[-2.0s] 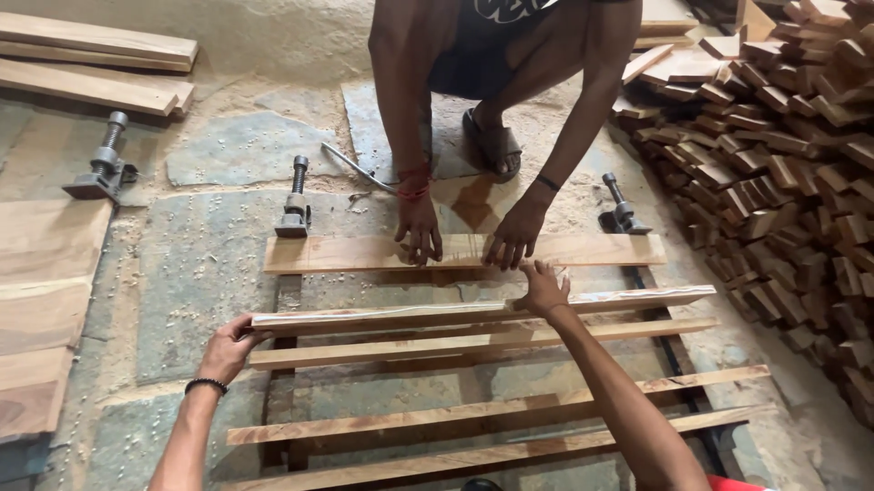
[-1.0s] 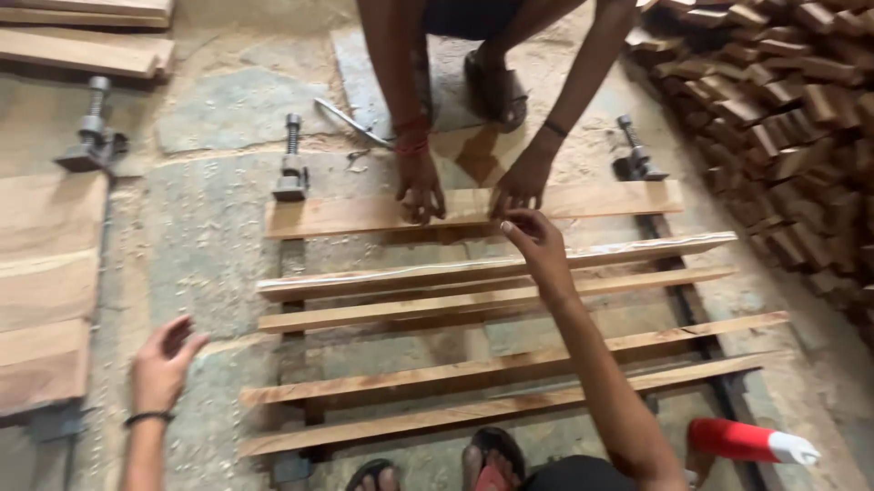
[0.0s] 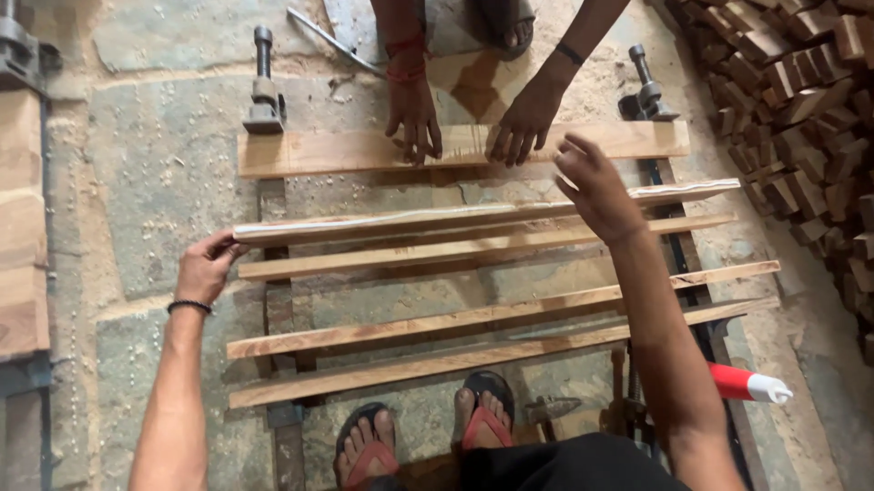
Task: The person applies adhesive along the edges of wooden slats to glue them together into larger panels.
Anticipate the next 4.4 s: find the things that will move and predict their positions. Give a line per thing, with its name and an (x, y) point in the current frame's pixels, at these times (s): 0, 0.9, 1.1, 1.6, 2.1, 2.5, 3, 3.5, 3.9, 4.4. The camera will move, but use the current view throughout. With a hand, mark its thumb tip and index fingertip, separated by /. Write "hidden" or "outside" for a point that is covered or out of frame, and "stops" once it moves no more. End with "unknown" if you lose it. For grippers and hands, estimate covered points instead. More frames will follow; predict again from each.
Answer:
wooden slat with white glue along its edge: (492, 215) (577, 230) stops
left hand: (237, 248)/(236, 231) (241, 255)/(229, 243) (399, 295)/(400, 285) (580, 343)/(583, 298) (560, 314)/(575, 307) (548, 299)/(579, 316) (517, 328)/(531, 340) (476, 332)/(491, 355) (434, 318)/(462, 336) (440, 327)/(453, 337)
right hand: (566, 160)/(565, 135) (604, 210)/(609, 204) (590, 232)/(561, 205) (605, 306)/(487, 242) (541, 310)/(559, 238) (550, 315)/(579, 247) (496, 337)/(519, 257) (479, 341)/(497, 268) (464, 351)/(500, 293) (512, 317)/(503, 305)

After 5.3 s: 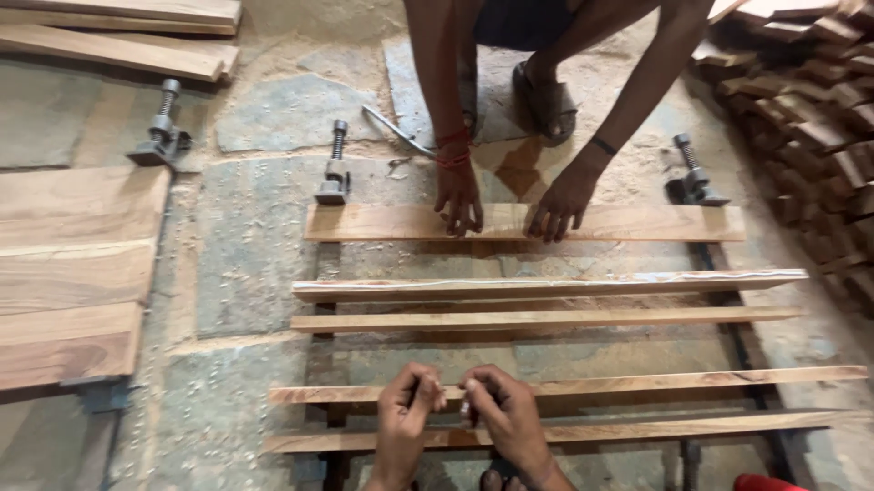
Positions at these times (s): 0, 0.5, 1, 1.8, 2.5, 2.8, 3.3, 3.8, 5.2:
left hand: (430, 373)/(438, 390) (422, 377)/(424, 395) (423, 379)/(424, 385) (454, 398)/(454, 386) (441, 392)/(445, 381) (431, 380)/(439, 366) (455, 387)/(457, 364) (467, 395)/(463, 370) (551, 401)/(537, 343)
right hand: (472, 384)/(464, 387) (448, 397)/(437, 400) (443, 406)/(441, 399) (458, 388)/(452, 402) (450, 396)/(437, 395) (455, 400)/(444, 390) (464, 393)/(468, 393) (476, 387)/(485, 383) (606, 383)/(555, 328)

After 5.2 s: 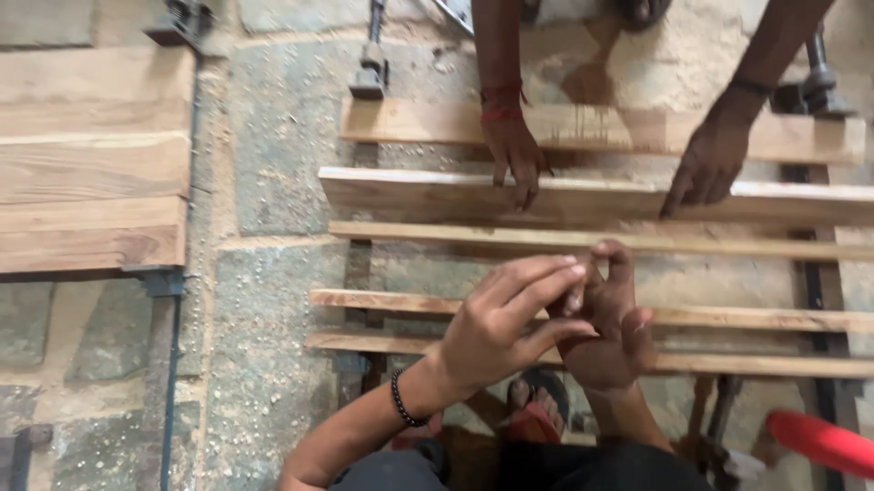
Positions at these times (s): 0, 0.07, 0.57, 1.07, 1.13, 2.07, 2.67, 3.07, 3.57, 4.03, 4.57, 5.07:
left hand: (587, 332)/(577, 272) (583, 325)/(575, 272) (553, 317)/(561, 301) (524, 333)/(527, 334) (526, 334)/(523, 332) (523, 289)/(518, 267) (520, 299)/(519, 270) (517, 290)/(523, 271) (511, 285)/(520, 271) (524, 299)/(527, 267) (522, 302)/(527, 276) (520, 301)/(526, 283)
right hand: (653, 317)/(599, 255) (648, 324)/(599, 250) (633, 363)/(600, 263) (573, 417)/(592, 304) (560, 415)/(592, 315) (495, 337)/(550, 305) (486, 353)/(554, 294) (477, 363)/(547, 299) (487, 366)/(559, 295) (489, 362)/(559, 295) (488, 365)/(557, 303) (490, 371)/(558, 305)

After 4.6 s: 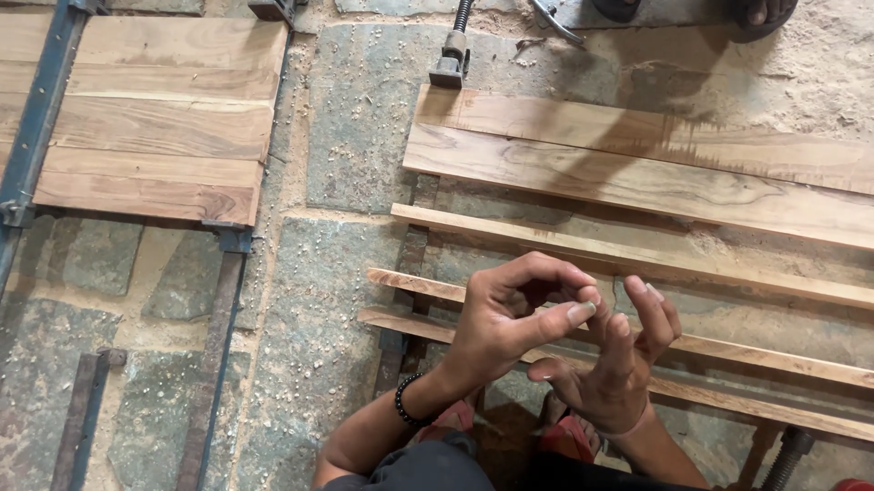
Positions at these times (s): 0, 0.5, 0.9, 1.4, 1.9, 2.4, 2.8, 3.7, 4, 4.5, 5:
left hand: (576, 312)/(585, 285) (574, 310)/(582, 292) (570, 306)/(578, 292) (557, 282)/(575, 289) (565, 278)/(568, 288) (563, 300)/(571, 294) (564, 281)/(575, 304) (547, 295)/(555, 284) (504, 280)/(521, 289) (503, 292)/(512, 320) (565, 332)/(563, 321)
right hand: (530, 371)/(616, 318) (531, 377)/(617, 320) (526, 376)/(605, 315) (528, 368)/(602, 317) (519, 382)/(584, 322) (521, 386)/(591, 324) (523, 399)/(584, 336) (697, 328)/(647, 295) (697, 301)/(689, 301) (671, 308)/(655, 330) (598, 293)/(573, 311)

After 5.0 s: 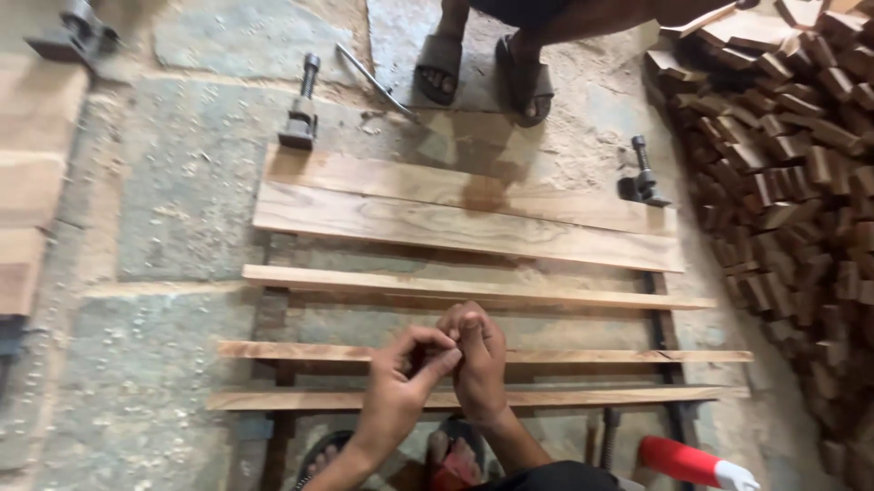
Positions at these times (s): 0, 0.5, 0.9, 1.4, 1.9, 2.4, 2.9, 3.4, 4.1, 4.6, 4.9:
left hand: (453, 355)/(449, 346) (471, 383)/(456, 314) (444, 364)/(438, 305) (454, 370)/(459, 339) (432, 357)/(449, 338) (347, 386)/(375, 402) (466, 459)/(410, 444) (362, 329)/(364, 374) (386, 349)/(400, 367) (446, 421)/(417, 426) (485, 453)/(445, 458)
right hand: (476, 315)/(456, 336) (467, 300)/(460, 298) (450, 329)/(447, 289) (456, 341)/(483, 286) (417, 340)/(503, 302) (381, 361)/(394, 291) (395, 377)/(340, 339) (385, 349)/(436, 297) (394, 353)/(452, 289) (397, 371)/(362, 315) (408, 396)/(346, 341)

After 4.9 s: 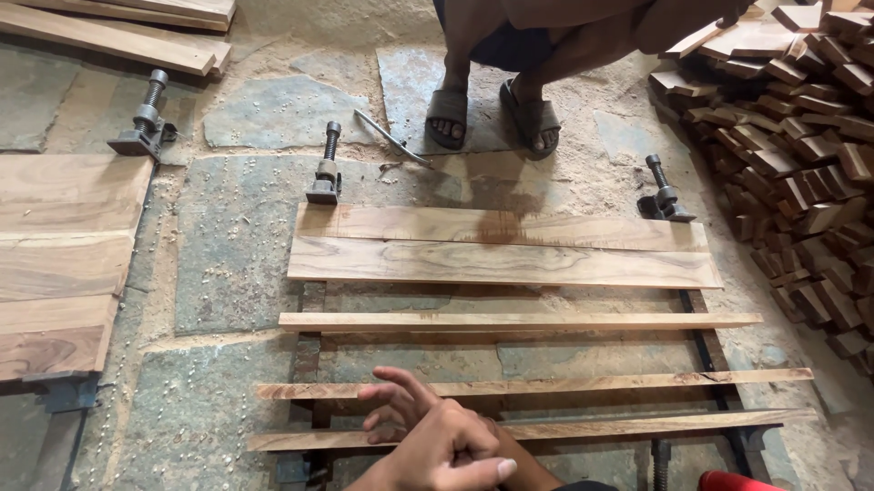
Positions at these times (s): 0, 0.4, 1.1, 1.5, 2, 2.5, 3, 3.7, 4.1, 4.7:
left hand: (504, 469)/(466, 478) (497, 444)/(488, 458) (423, 363)/(419, 397) (415, 358)/(422, 359) (343, 334)/(358, 289) (457, 402)/(452, 338) (383, 371)/(376, 322) (391, 357)/(379, 307) (370, 372)/(368, 352) (383, 383)/(381, 347)
right hand: (431, 417)/(375, 369) (415, 412)/(388, 375) (454, 365)/(452, 394) (437, 378)/(429, 383) (393, 433)/(369, 368) (461, 332)/(429, 283) (400, 429)/(384, 369) (427, 399)/(392, 329) (367, 459)/(387, 361) (395, 450)/(405, 352)

